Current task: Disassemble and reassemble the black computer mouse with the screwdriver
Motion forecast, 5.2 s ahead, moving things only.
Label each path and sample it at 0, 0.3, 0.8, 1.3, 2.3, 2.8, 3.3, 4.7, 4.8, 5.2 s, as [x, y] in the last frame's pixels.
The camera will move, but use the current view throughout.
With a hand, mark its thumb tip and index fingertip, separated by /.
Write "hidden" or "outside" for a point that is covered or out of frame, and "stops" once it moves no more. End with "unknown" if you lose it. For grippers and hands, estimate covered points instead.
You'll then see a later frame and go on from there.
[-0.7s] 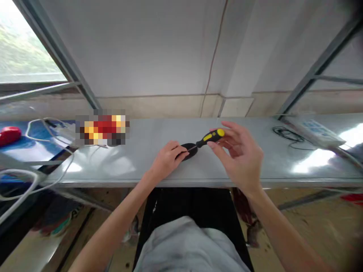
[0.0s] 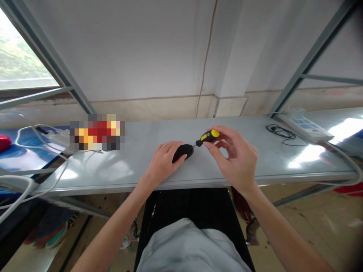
left hand: [184, 155]/[184, 144] [186, 159]/[181, 145] [185, 159]/[183, 145] [184, 160]/[183, 145] [183, 159]/[184, 145] [182, 160]/[187, 145] [183, 160]/[190, 149] stops
right hand: [206, 143]/[211, 128] [205, 142]/[209, 128] [205, 142]/[208, 128] [204, 145]/[205, 131] [202, 145]/[202, 132] [204, 143]/[206, 129] stops

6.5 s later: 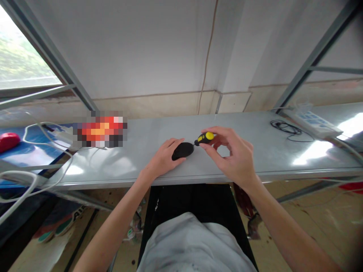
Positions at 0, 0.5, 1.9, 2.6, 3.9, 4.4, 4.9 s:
right hand: [204, 143]/[204, 132] [205, 144]/[198, 135] [208, 142]/[200, 135] [210, 141]/[199, 134] [206, 143]/[200, 135] [209, 142]/[200, 134] [207, 143]/[199, 137]

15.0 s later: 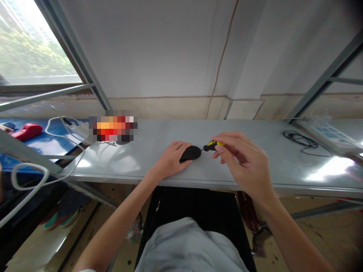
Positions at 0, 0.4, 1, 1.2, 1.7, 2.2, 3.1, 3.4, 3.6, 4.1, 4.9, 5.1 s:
black and yellow screwdriver: [210, 146] [211, 145] [211, 146] [211, 145] [213, 144] [216, 141] [218, 142] [215, 142] [212, 148] [218, 156] stops
right hand: [216, 147]/[210, 141] [219, 146]/[212, 138] [217, 147]/[213, 139] [217, 146]/[212, 138] [220, 144]/[217, 137] [223, 143]/[221, 138] [225, 140]/[224, 136] [219, 143]/[218, 139] [217, 153]/[217, 150] [221, 161]/[217, 155] [217, 162]/[214, 158] [217, 163]/[214, 159]

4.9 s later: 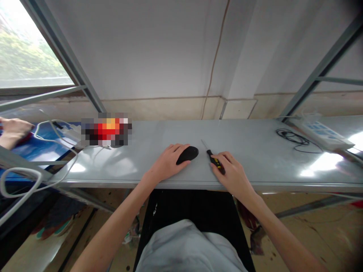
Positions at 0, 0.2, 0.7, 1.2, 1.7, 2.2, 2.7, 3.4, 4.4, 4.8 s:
left hand: [190, 160]/[192, 146] [190, 161]/[191, 145] [191, 164]/[191, 147] [192, 163]/[193, 142] [190, 159]/[191, 145] [189, 158]/[191, 147] [184, 157]/[181, 145] [180, 160]/[177, 151] stops
right hand: [213, 163]/[210, 158] [213, 163]/[210, 159] [198, 155]/[198, 148] [200, 158]/[202, 152] [203, 156]/[202, 152] [204, 157]/[201, 151] [208, 159]/[206, 150] stops

